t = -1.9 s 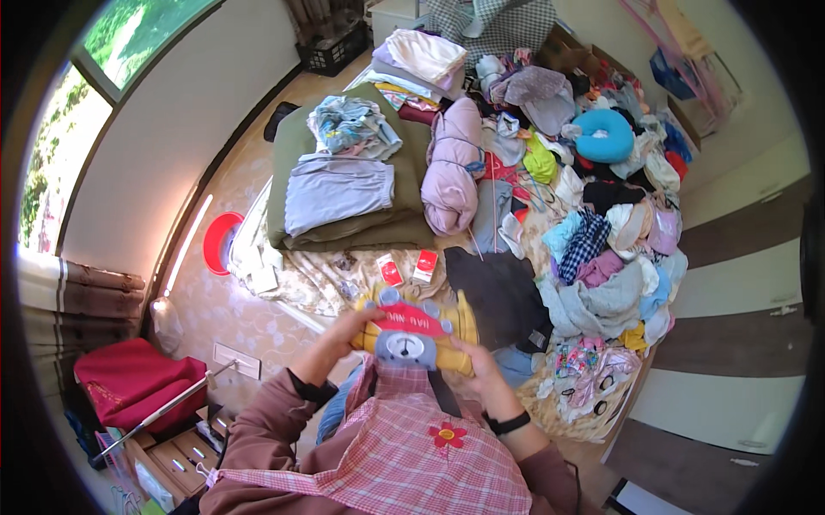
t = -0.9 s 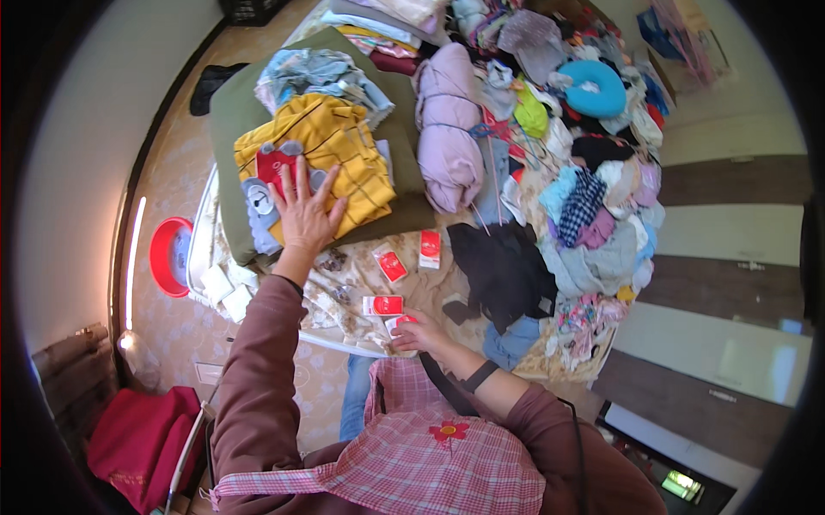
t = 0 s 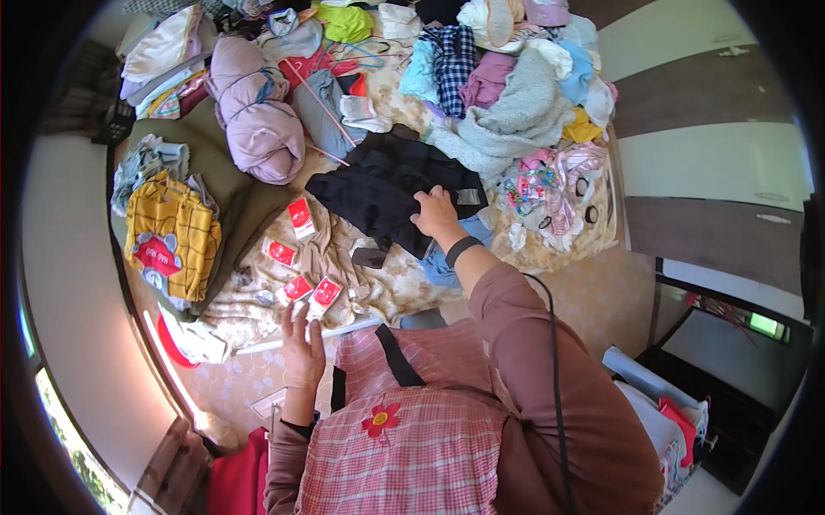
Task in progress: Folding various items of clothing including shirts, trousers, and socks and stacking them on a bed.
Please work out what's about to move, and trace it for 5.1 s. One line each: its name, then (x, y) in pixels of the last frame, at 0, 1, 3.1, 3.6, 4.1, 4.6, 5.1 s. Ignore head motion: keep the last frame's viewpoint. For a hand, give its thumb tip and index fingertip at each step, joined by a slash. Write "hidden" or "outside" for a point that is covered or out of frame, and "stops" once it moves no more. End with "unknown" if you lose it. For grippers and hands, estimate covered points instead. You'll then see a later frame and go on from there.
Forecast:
black skirt with lettered waistband: (393, 187) (523, 167) (373, 246) (356, 297) (358, 358) (337, 367) (332, 313)
left hand: (316, 323)/(307, 306) (412, 271)/(384, 228) (220, 189)/(238, 206) (297, 232)/(320, 230) (430, 380)/(362, 273) (278, 328)/(318, 279) (271, 377)/(218, 210)

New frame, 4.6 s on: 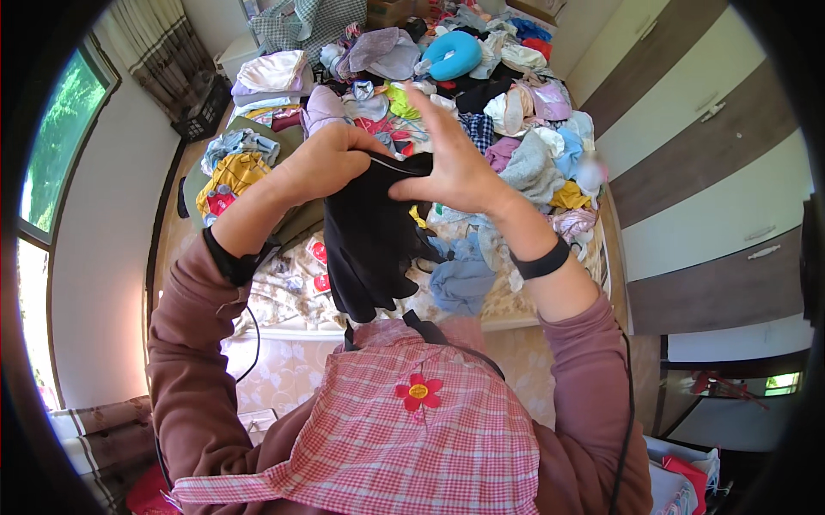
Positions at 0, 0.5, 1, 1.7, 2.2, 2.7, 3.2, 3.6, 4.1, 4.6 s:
black skirt with lettered waistband: (371, 232) (391, 160) (422, 129) (417, 160) (406, 157) (387, 137) (372, 149) (317, 266) (281, 272) (300, 196)
left hand: (363, 166)/(387, 161) (350, 180)/(360, 115) (368, 215)/(390, 164) (314, 241)/(328, 225) (359, 277)/(372, 240) (301, 226)/(318, 207) (364, 246)/(393, 245) (317, 245)/(346, 231) (294, 266)/(314, 253) (282, 262)/(296, 248)
right hand: (406, 162)/(425, 100) (378, 111)/(378, 99) outside (476, 58)/(470, 56) (429, 43)/(415, 40) (437, 18)/(420, 15) (360, 88)/(350, 89) (350, 263)/(293, 269) (268, 231)/(226, 225) (258, 125)/(257, 126)

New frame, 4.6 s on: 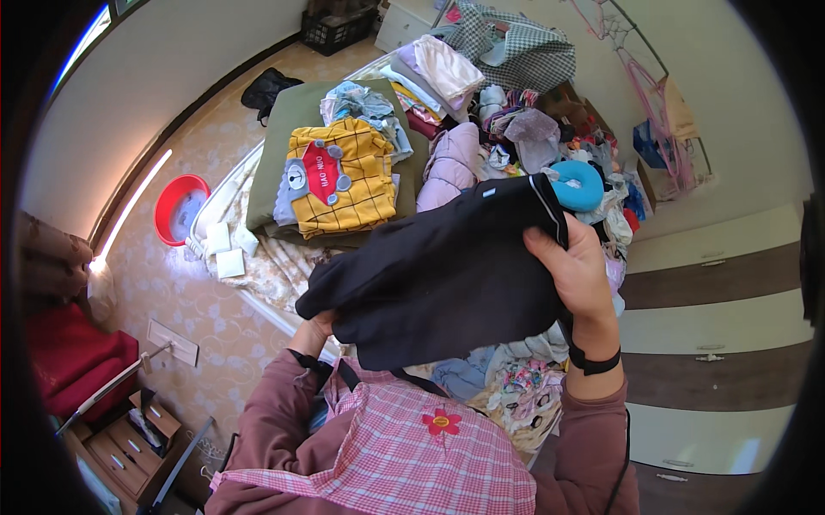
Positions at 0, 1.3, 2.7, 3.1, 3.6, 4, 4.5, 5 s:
black skirt with lettered waistband: (445, 273) (365, 173) (308, 178) (291, 107) (348, 183) (344, 183) (352, 175) (346, 176)
left hand: (343, 279)/(364, 273) (363, 201)/(357, 174) (308, 235)/(318, 236) (299, 215)/(307, 207) (304, 187)/(322, 190) (324, 181)/(310, 183) (333, 151)/(311, 155) (320, 188)/(315, 185)
right hand: (527, 233)/(514, 221) (446, 163)/(443, 167) (321, 175)/(337, 168) (316, 74)/(319, 67) (378, 203)/(383, 200) (372, 176)/(382, 175) (388, 172)/(406, 174) (375, 180)/(376, 176)

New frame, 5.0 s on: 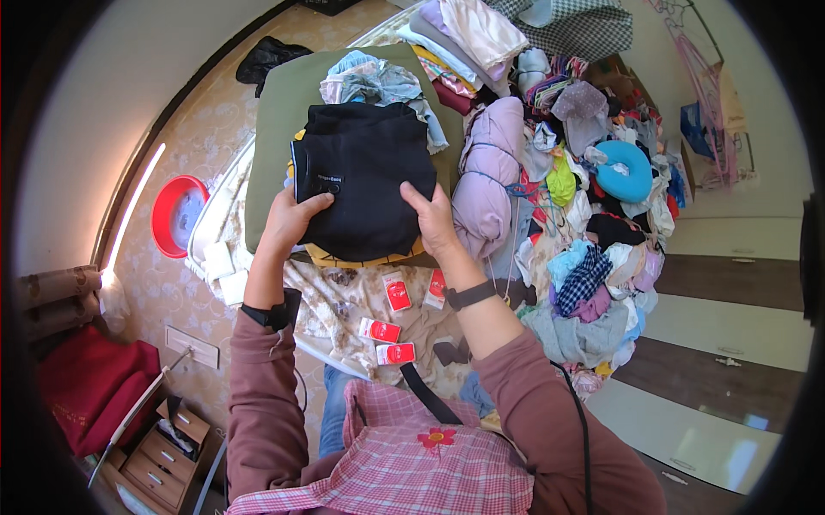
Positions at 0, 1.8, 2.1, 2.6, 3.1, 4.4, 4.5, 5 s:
black skirt with lettered waistband: (363, 180) (380, 174) stops
light blue trousers: (477, 390) (477, 390) (477, 390) (483, 377) (578, 416) (587, 417) (591, 419) (614, 423)
left hand: (330, 202)/(323, 195) (326, 219)/(292, 201) (370, 373)/(365, 352) (397, 400)/(395, 386) (526, 435)/(546, 393) (638, 338)/(618, 351) (644, 362)/(612, 348) (673, 351)/(659, 337)
right hand: (402, 188)/(403, 177) (512, 373)/(511, 366) (472, 359)/(487, 346) (482, 391)/(488, 382) (605, 422)/(621, 403) (608, 412)/(634, 379) (628, 398)/(629, 377) (653, 394)/(649, 386)

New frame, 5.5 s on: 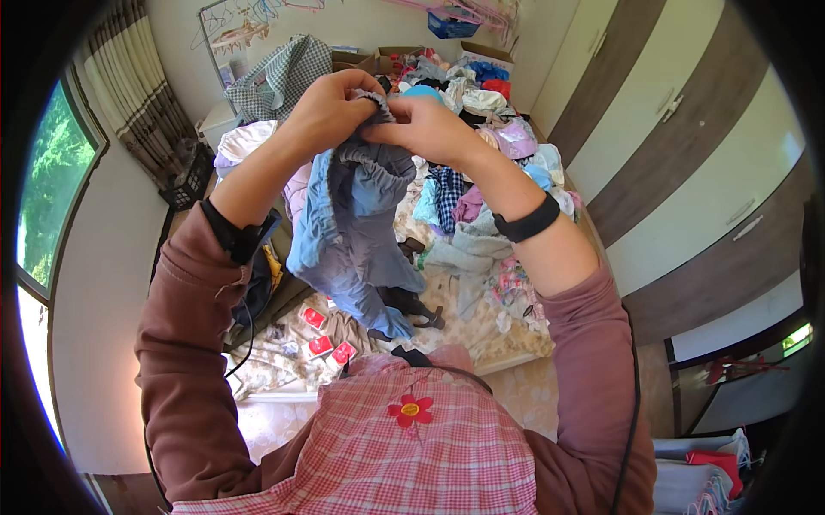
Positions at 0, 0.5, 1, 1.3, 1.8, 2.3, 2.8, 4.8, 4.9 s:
light blue trousers: (355, 219) (394, 179) (352, 90) (373, 135) (391, 186) (362, 157) (346, 161) (510, 128) (508, 159)
left hand: (369, 103)/(373, 96) (276, 140)/(280, 125) outside outside/(237, 16) (224, 69)/(219, 76) outside/(273, 10) outside (370, 305)/(372, 288) (349, 316)/(355, 301)
right hand: (371, 135)/(368, 129) (483, 74)/(471, 70) outside (573, 28)/(548, 38) (540, 61)/(547, 71) outside/(478, 5) outside unknown

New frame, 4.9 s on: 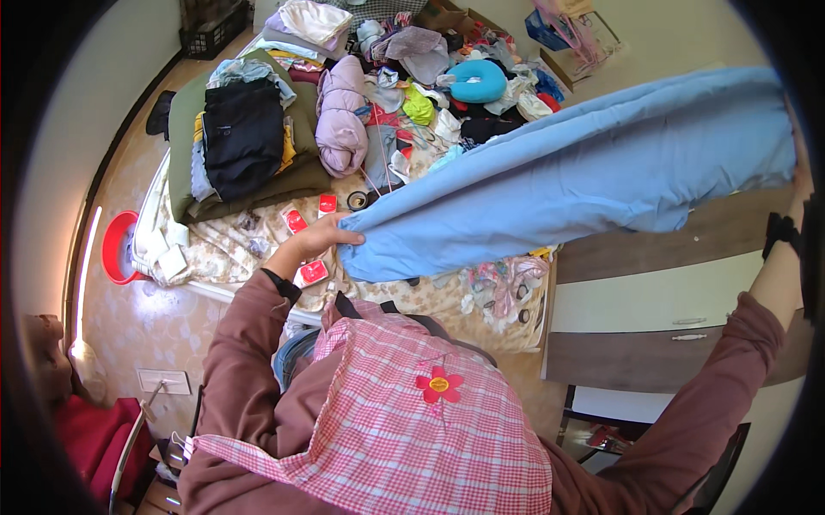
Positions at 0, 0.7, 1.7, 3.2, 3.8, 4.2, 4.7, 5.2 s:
light blue trousers: (567, 180) (400, 294) (420, 311) (378, 310) (370, 297) (295, 113) (244, 116) (272, 78)
left hand: (361, 238)/(368, 226) (235, 267)/(230, 262) (396, 314)/(372, 298) (369, 308)/(341, 311) (369, 292)/(353, 288) (267, 114)/(267, 108) (219, 146)/(216, 154) (262, 43)/(265, 45)

